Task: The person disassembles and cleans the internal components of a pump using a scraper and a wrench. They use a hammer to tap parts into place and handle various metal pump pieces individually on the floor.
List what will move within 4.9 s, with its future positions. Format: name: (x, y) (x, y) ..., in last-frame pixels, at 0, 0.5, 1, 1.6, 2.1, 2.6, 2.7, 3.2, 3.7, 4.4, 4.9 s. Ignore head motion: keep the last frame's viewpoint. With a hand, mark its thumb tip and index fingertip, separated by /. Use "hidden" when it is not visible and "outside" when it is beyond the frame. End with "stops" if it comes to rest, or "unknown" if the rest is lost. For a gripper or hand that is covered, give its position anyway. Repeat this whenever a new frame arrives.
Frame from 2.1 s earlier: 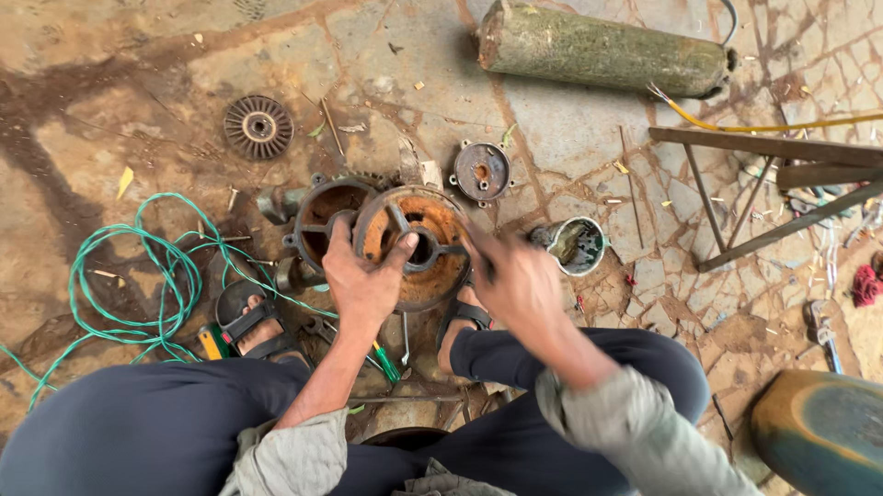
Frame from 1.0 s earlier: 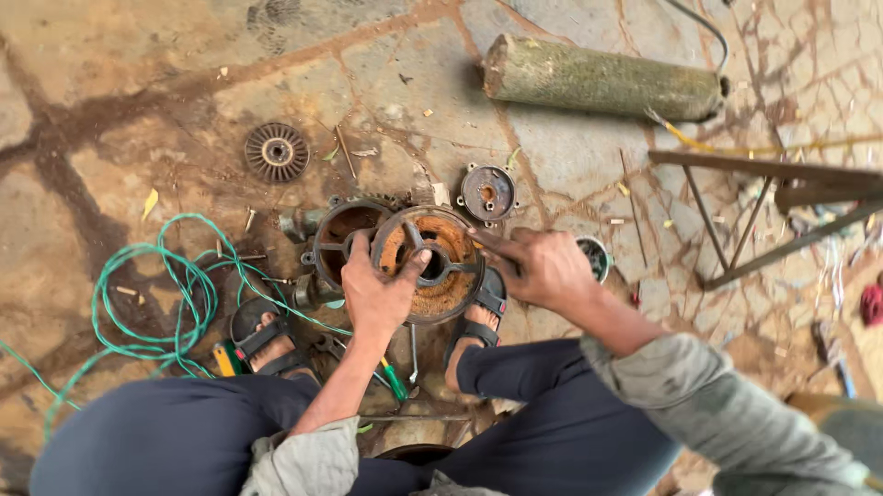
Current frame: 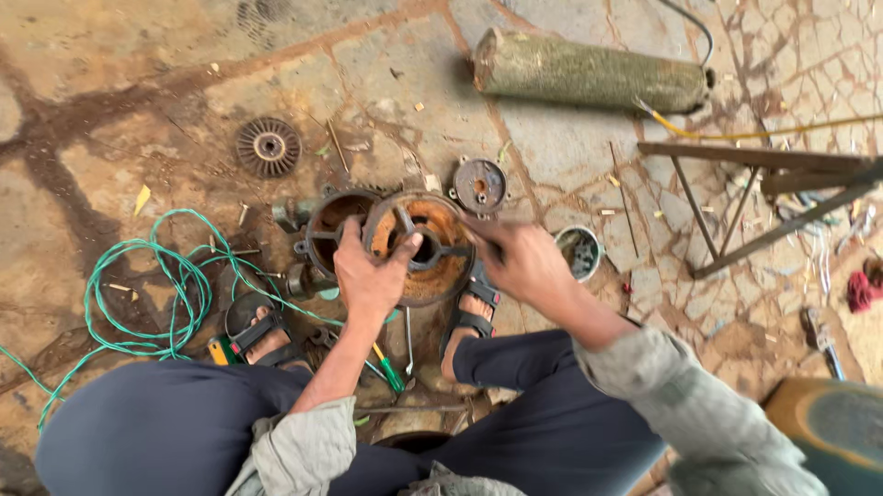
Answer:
scraper with yellow and black handle: (480, 240) (468, 222) (470, 233) (472, 224) (472, 229) (479, 237) (484, 234) (476, 236) (475, 236) (479, 255) (473, 261)
left hand: (414, 241)/(373, 228) (412, 231)/(381, 221) (410, 229)/(378, 216) (410, 233)/(376, 225) (413, 232)/(378, 221) (413, 228)/(377, 217) (414, 229)/(379, 220) (415, 227)/(370, 218) (423, 229)/(372, 214) stops
right hand: (470, 235)/(458, 211) (477, 226)/(468, 194) (466, 237)/(461, 213) (462, 219)/(462, 205) (463, 224)/(462, 210) (473, 232)/(478, 226) (472, 221)/(481, 222) (470, 233)/(473, 220) (468, 228)/(474, 219) (473, 250)/(470, 234) (471, 260)/(470, 236)

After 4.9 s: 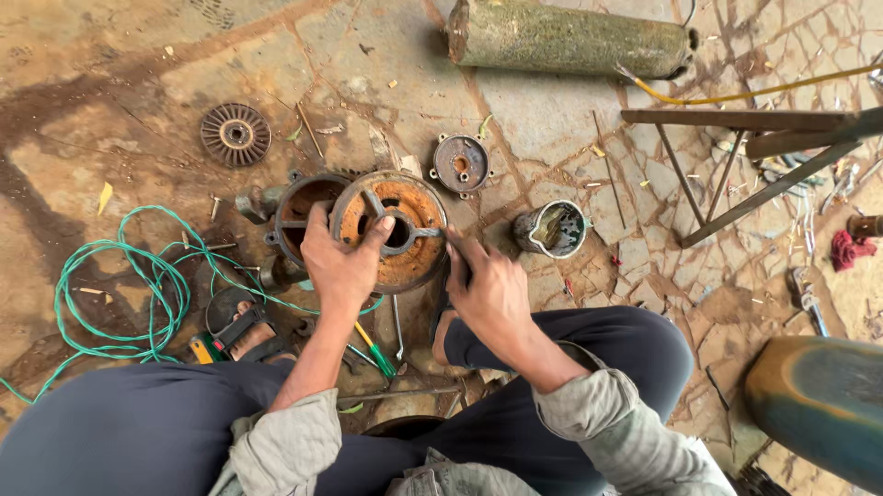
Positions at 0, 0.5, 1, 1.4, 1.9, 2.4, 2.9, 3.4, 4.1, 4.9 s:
scraper with yellow and black handle: (457, 254) (461, 250) (461, 256) (453, 242) (451, 234) (450, 225) (456, 231) (459, 231) (443, 206) (430, 206)
left hand: (388, 219)/(353, 206) (393, 215)/(348, 204) (392, 216)/(328, 200) (388, 221)/(341, 213) stops
right hand: (454, 253)/(452, 227) (454, 244)/(451, 226) (457, 248)/(458, 234) (446, 237)/(456, 229) (442, 222)/(444, 212) (440, 218)/(443, 208) (450, 229)/(446, 209) (453, 228)/(446, 207) (433, 199)/(426, 183) (424, 206)/(410, 187)

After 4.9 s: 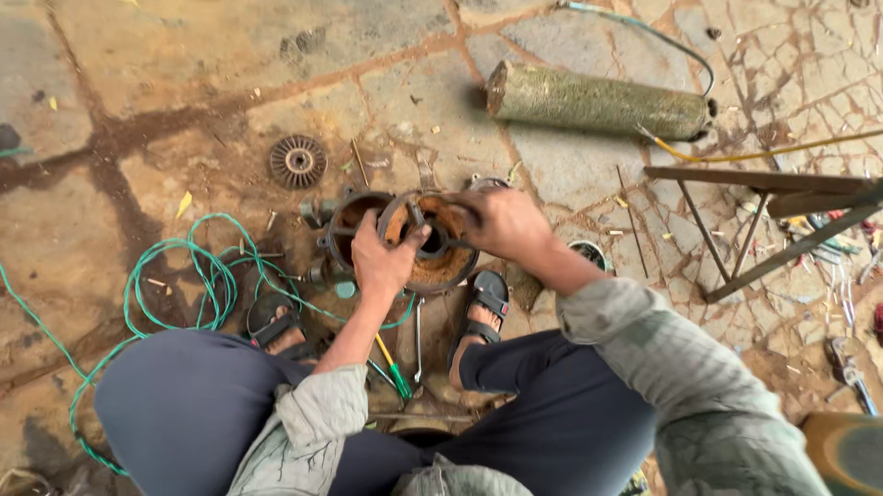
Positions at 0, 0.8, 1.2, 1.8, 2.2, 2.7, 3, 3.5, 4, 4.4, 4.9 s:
scraper with yellow and black handle: (465, 212) (484, 220) (470, 209) (500, 235) (493, 253) (492, 261) (483, 264) (485, 265) (485, 269) (479, 255) (481, 247)
left hand: (425, 231)/(390, 219) (428, 230)/(387, 214) (427, 230)/(381, 210) (413, 236)/(370, 229) (428, 220)/(366, 214) (429, 225)/(403, 216) (429, 224)/(402, 217) (439, 225)/(402, 218) stops
right hand: (460, 212)/(449, 195) (480, 223)/(462, 208) (463, 209)/(451, 196) (493, 237)/(495, 214) (486, 254)/(486, 240) (485, 255)/(488, 237) (475, 272)/(477, 243) (481, 263)/(480, 241) (484, 275)/(480, 247) (476, 254)/(476, 236) (474, 247)/(474, 231)

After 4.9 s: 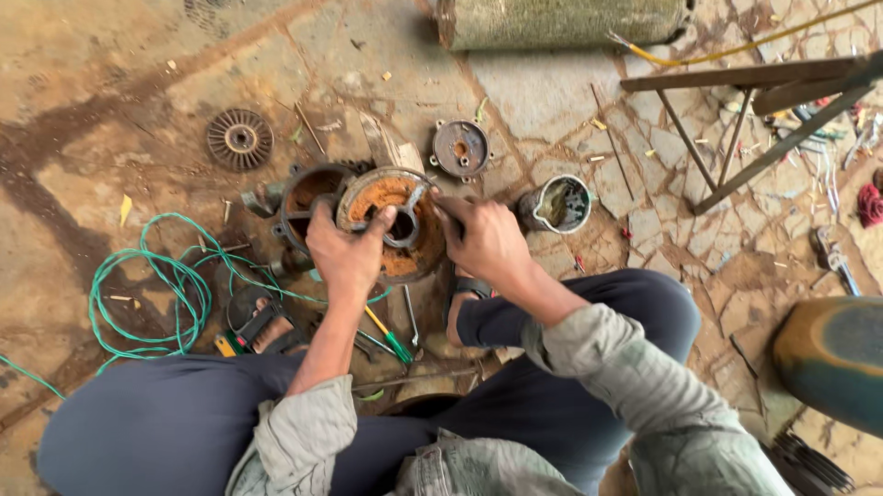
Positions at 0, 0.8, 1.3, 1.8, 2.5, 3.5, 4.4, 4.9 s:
scraper with yellow and black handle: (448, 218) (443, 202) (442, 203) (437, 189) (402, 194) (444, 245) (442, 240) (431, 217)
left hand: (390, 210)/(354, 206) (393, 207)/(353, 204) (393, 209)/(354, 201) (394, 210)/(354, 202) (394, 210)/(359, 198) (389, 208)/(341, 187) (388, 210)/(330, 212) (389, 209)/(329, 215)
right hand: (441, 219)/(438, 201) (439, 204)/(434, 189) (431, 202)/(427, 186) (436, 195)/(413, 176) (397, 203)/(366, 189) (439, 251)/(437, 220) (439, 235)/(436, 213) (428, 221)/(426, 193)

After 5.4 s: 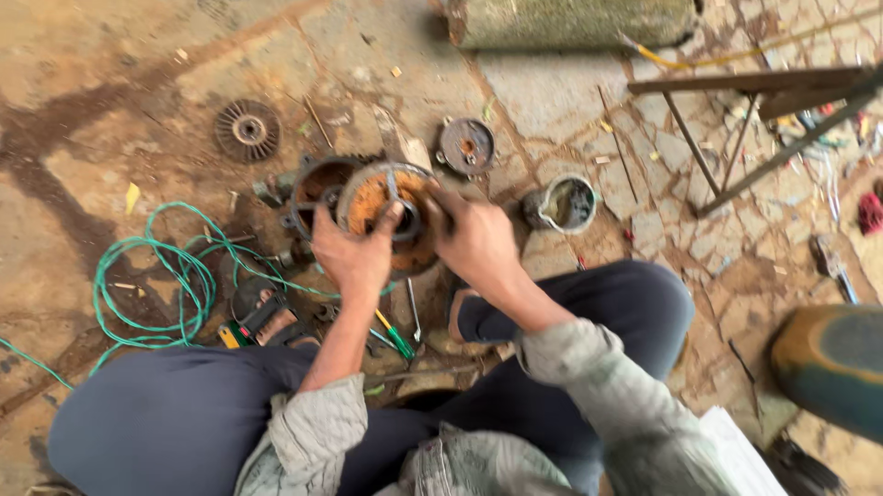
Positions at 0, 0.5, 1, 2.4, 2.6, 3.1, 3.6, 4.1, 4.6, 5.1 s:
rusty round pump plate: (395, 219) (391, 206) (386, 205) (384, 209) (388, 207) (488, 172) (402, 176) (376, 197) (392, 187) (395, 197)
scraper with yellow and black handle: (440, 209) (459, 215) (442, 214) (407, 176) (509, 129) (644, 60) (645, 95) (598, 82) (482, 165) (480, 171)
left hand: (402, 206)/(339, 200) (393, 194)/(335, 194) (392, 190)/(341, 192) (383, 193)/(337, 188) (385, 195)/(347, 182) (499, 210)/(500, 202) (415, 214)/(427, 210) (375, 193)/(330, 167) (383, 188)/(357, 174) (390, 200)/(355, 188)
right hand: (437, 209)/(435, 190) (452, 217)/(445, 195) (439, 209)/(438, 187) (398, 178)/(389, 160) (477, 124)/(470, 103) (617, 30)/(619, 35) (640, 64)/(629, 89) (589, 75)/(592, 79) (481, 167)/(484, 161) (481, 179)/(484, 160)

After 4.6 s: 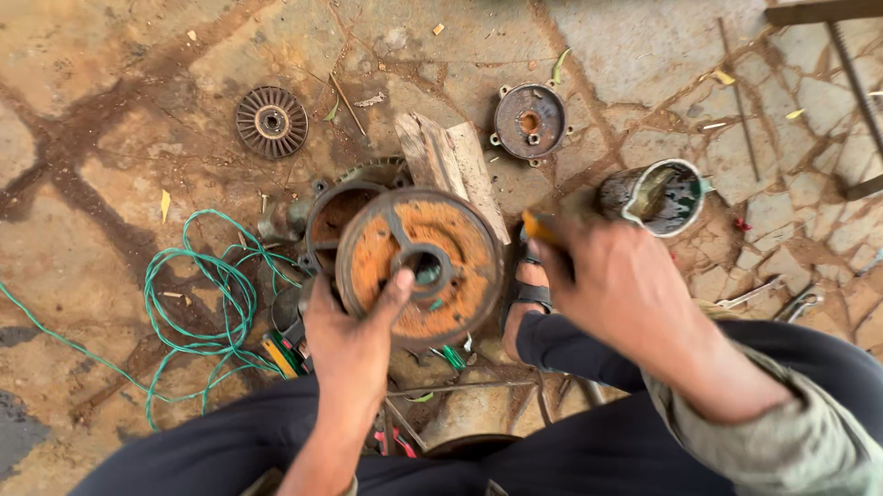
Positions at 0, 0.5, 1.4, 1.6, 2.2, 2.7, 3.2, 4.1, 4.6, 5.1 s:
scraper with yellow and black handle: (544, 234) (543, 228) (513, 308) (496, 304) (493, 279) (494, 311) (493, 304) (478, 273) (476, 268) (494, 292)
left hand: (406, 276)/(375, 249) (415, 288)/(376, 262) (406, 287)/(384, 277) (407, 288)/(380, 274) (416, 283)/(378, 259) (409, 275)/(367, 253) stops
right hand: (541, 242)/(548, 225) (542, 243)/(549, 210) (506, 326)/(506, 278) (496, 323)/(486, 281) (494, 293)/(488, 249) (487, 313)/(476, 268) (485, 311)/(477, 272) (477, 283)/(475, 248) (481, 278)/(475, 251) (482, 283)/(474, 257)

